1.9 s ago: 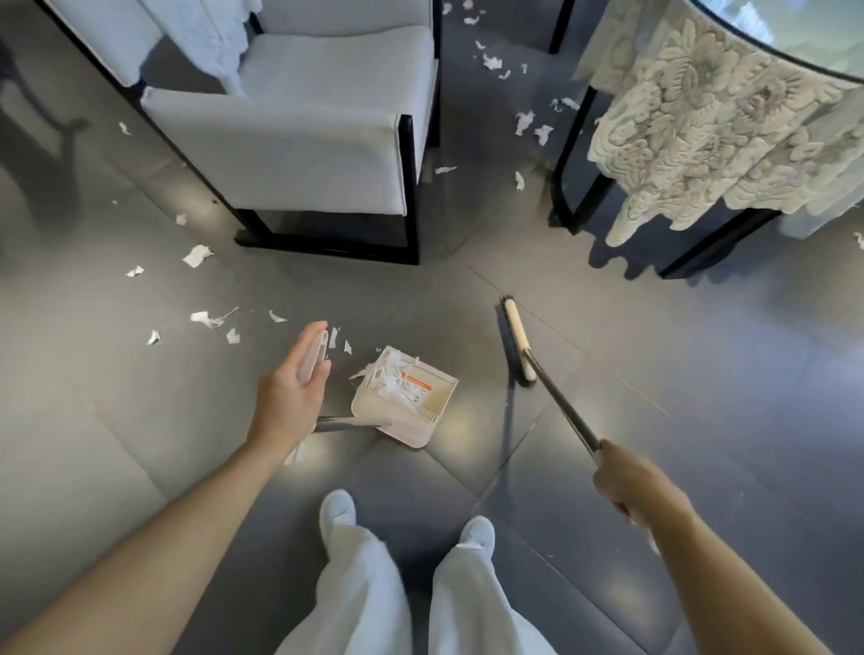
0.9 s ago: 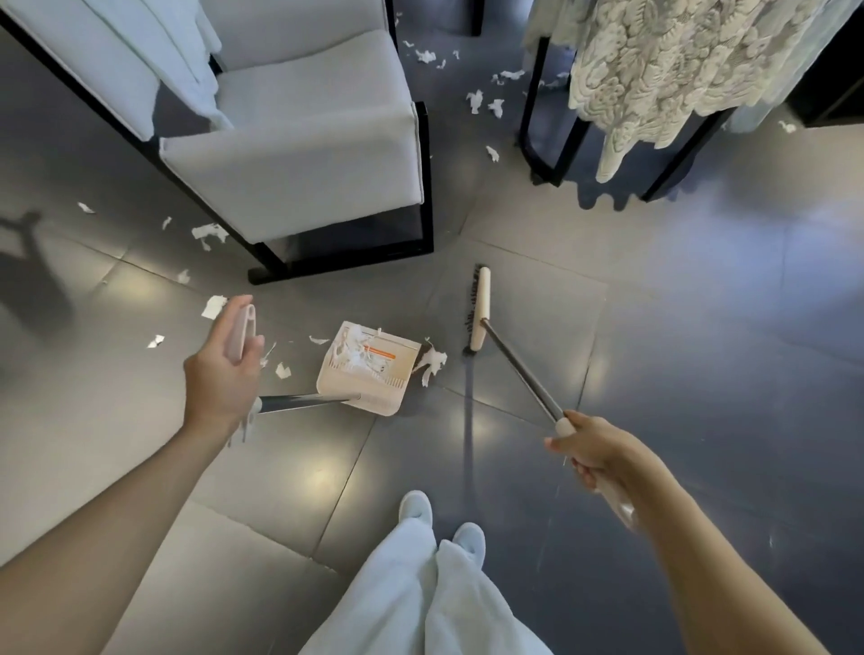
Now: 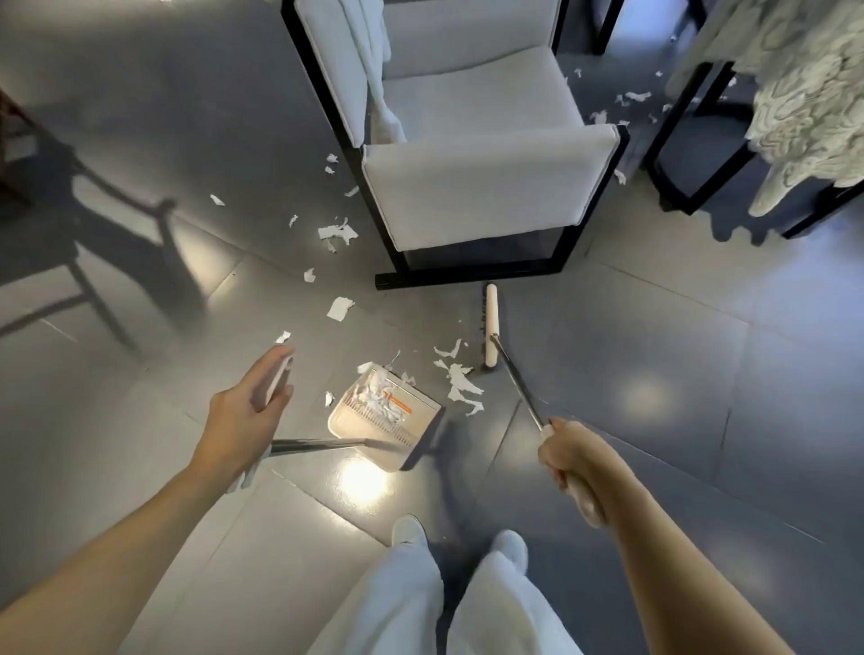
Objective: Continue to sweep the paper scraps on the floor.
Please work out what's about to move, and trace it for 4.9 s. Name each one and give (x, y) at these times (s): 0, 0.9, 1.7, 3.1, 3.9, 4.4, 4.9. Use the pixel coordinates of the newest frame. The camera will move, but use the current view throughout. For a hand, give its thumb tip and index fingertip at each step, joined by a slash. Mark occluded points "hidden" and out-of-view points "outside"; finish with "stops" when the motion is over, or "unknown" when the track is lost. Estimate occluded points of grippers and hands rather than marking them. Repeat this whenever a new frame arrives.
long-handled broom: (513, 374) (308, 361) (238, 397) outside (160, 422) (203, 362) (205, 356)
beige long-handled dustpan: (383, 419) (160, 350) (118, 382) (46, 576) outside (55, 366) (130, 349)
pile of white paper scraps: (377, 400) (161, 333) (126, 367) (60, 560) (5, 374) (68, 351) (137, 333)
left hand: (289, 384)/(296, 350) (82, 303)/(93, 275) (28, 321)/(45, 293) (10, 472)/(29, 446) outside (34, 314)/(51, 292) (109, 289)/(124, 263)
right hand: (558, 461)/(544, 446) (316, 437)/(321, 431) (209, 471)/(231, 459) outside (121, 480)/(126, 479) (167, 436)/(182, 427) (196, 435)/(219, 406)

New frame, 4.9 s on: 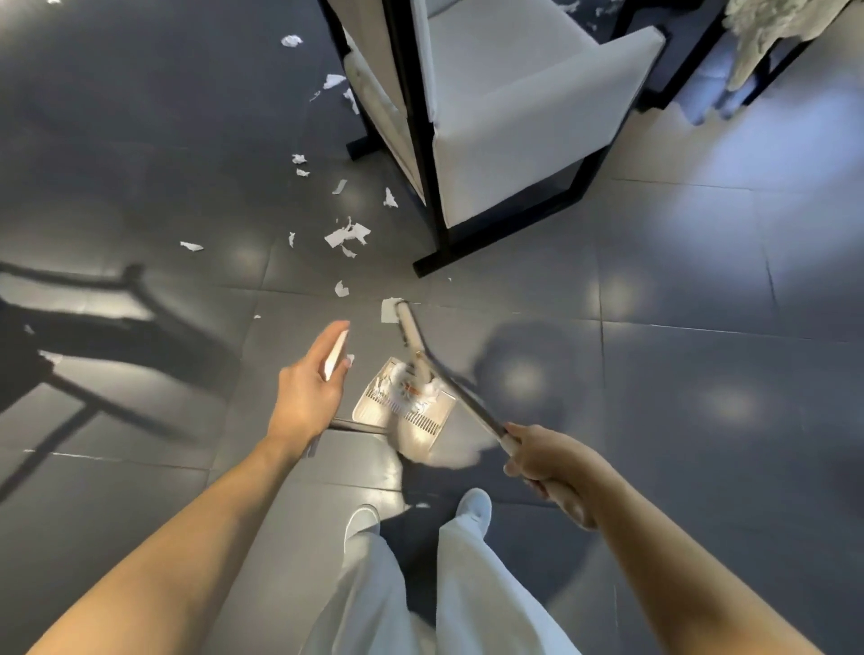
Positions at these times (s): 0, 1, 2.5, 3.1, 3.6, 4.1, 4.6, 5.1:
long-handled broom: (456, 389) (434, 272) (138, 295) (132, 245) (182, 265) (59, 196) (29, 200) outside
beige long-handled dustpan: (404, 411) (315, 275) (8, 328) outside outside outside outside outside
pile of white paper scraps: (401, 392) (319, 266) (17, 317) outside outside outside outside outside
left hand: (343, 356)/(348, 321) (247, 252)/(254, 214) outside outside outside outside outside outside
right hand: (520, 467)/(497, 432) (463, 325)/(462, 318) (121, 345)/(128, 347) (99, 309)/(153, 294) (145, 334)/(166, 327) (23, 250)/(60, 240) outside/(8, 252) outside

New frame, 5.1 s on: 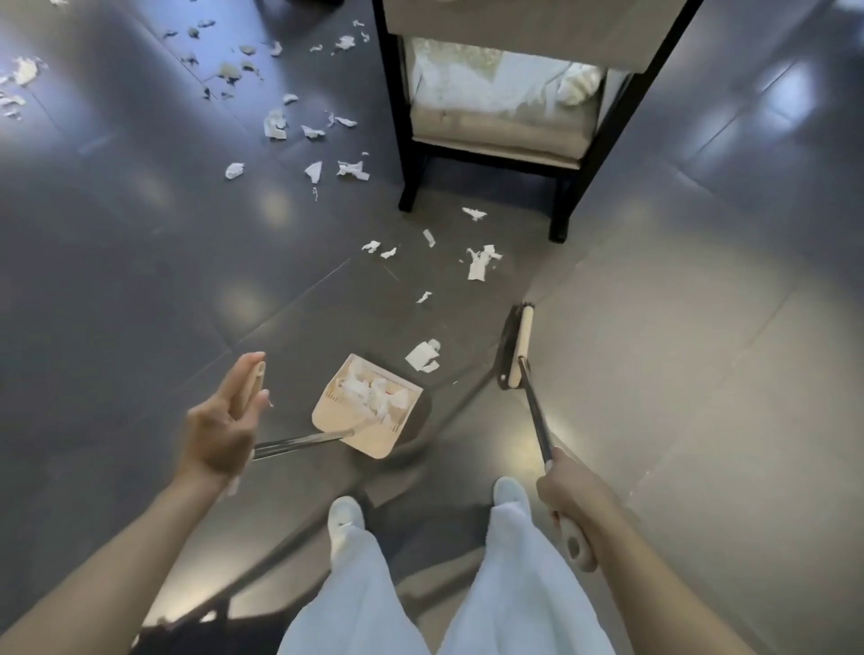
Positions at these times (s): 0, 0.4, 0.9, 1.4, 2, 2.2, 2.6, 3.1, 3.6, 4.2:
long-handled broom: (533, 402) (414, 402) (389, 379) (377, 367) (495, 222) (485, 209) (427, 250) (479, 169) (461, 149) (364, 167)
beige long-handled dustpan: (366, 408) (252, 435) (254, 407) (262, 373) (347, 244) (362, 235) (363, 227) (363, 182) (363, 143) (263, 167)
pile of white paper scraps: (371, 394) (262, 424) (264, 395) (266, 362) (353, 236) (367, 227) (362, 213) (367, 171) (366, 135) (268, 158)
left hand: (268, 391)/(267, 354) (178, 416)/(170, 381) (188, 372)/(196, 332) (213, 323)/(211, 289) (300, 216)/(308, 174) (315, 188)/(319, 158) (324, 165)/(328, 140) (315, 140)/(318, 113) (314, 131)/(318, 83) (218, 149)/(216, 98)
right hand: (549, 480)/(544, 454) (431, 490)/(430, 458) (418, 460)/(418, 425) (432, 479)/(425, 419) (516, 265)/(510, 268) (511, 256)/(504, 253) (503, 300)/(477, 276) (534, 211)/(517, 195) (501, 177)/(493, 183) (408, 209)/(400, 196)

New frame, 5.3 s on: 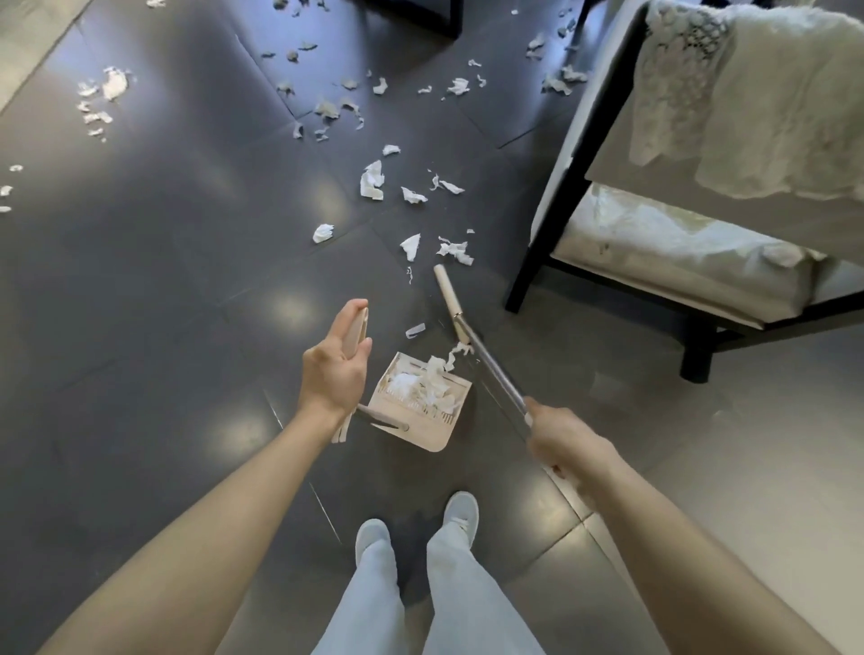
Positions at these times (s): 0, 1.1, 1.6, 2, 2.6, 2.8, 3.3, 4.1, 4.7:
long-handled broom: (489, 362) (445, 373) (297, 352) (227, 342) (208, 46) outside outside outside outside
beige long-handled dustpan: (419, 402) (236, 379) (153, 377) (151, 344) (133, 63) outside outside outside outside
pile of white paper scraps: (424, 389) (244, 363) (162, 364) (153, 330) (123, 48) outside outside outside outside
left hand: (364, 339)/(366, 302) (164, 341)/(160, 297) (79, 339)/(79, 299) (90, 286)/(88, 253) (24, 34)/outside outside outside outside outside
right hand: (537, 429)/(525, 397) (476, 450)/(478, 431) (302, 420)/(332, 387) (253, 407)/(272, 372) (256, 112)/(262, 80) outside outside outside outside

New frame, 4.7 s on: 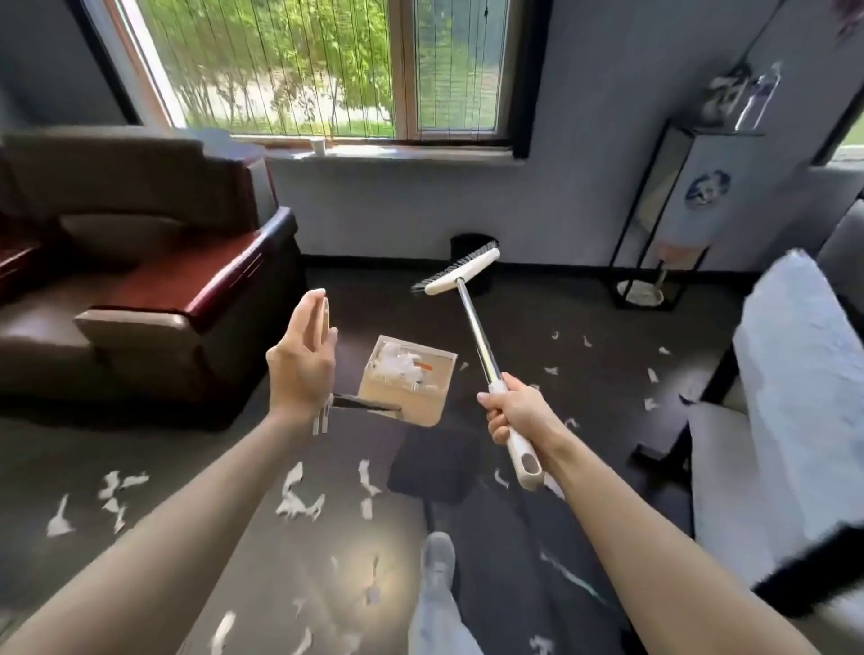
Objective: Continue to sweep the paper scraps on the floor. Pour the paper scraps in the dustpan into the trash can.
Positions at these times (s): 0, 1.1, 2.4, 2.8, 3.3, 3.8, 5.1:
long-handled broom: (479, 338) (432, 141) (476, 115) (479, 117) (478, 125) (477, 132) (475, 162)
beige long-handled dustpan: (406, 382) (389, 143) (433, 139) (435, 131) (436, 135) (436, 136) (449, 148)
pile of white paper scraps: (401, 366) (430, 213) (466, 221) (469, 211) (469, 220) (465, 218) (465, 235)
left hand: (333, 326)/(318, 285) (381, 120)/(382, 103) (453, 123)/(464, 115) (451, 144)/(455, 137) (446, 157)/(453, 150) (447, 161)/(460, 150) (437, 191)/(455, 186)
right hand: (481, 401)/(499, 372) (421, 163)/(429, 158) (462, 129)/(478, 133) (465, 131)/(482, 137) (462, 140)/(480, 146) (462, 144)/(478, 151) (459, 174)/(473, 180)

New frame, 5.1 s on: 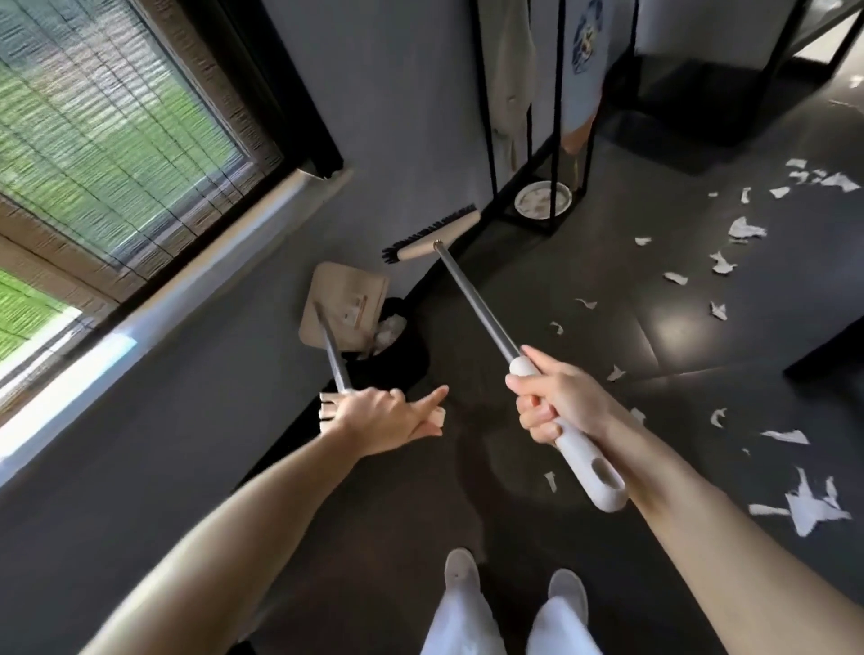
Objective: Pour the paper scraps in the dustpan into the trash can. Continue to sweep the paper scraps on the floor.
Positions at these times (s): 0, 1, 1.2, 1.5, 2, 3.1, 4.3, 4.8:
long-handled broom: (479, 307) (582, 448) (731, 627) outside hidden hidden hidden hidden
beige long-handled dustpan: (343, 309) (497, 527) outside outside hidden hidden hidden hidden
left hand: (444, 429)/(454, 374) (469, 397)/(475, 321) (626, 526)/(664, 451) outside unknown
right hand: (503, 377)/(509, 343) (579, 577)/(602, 509) outside outside unknown

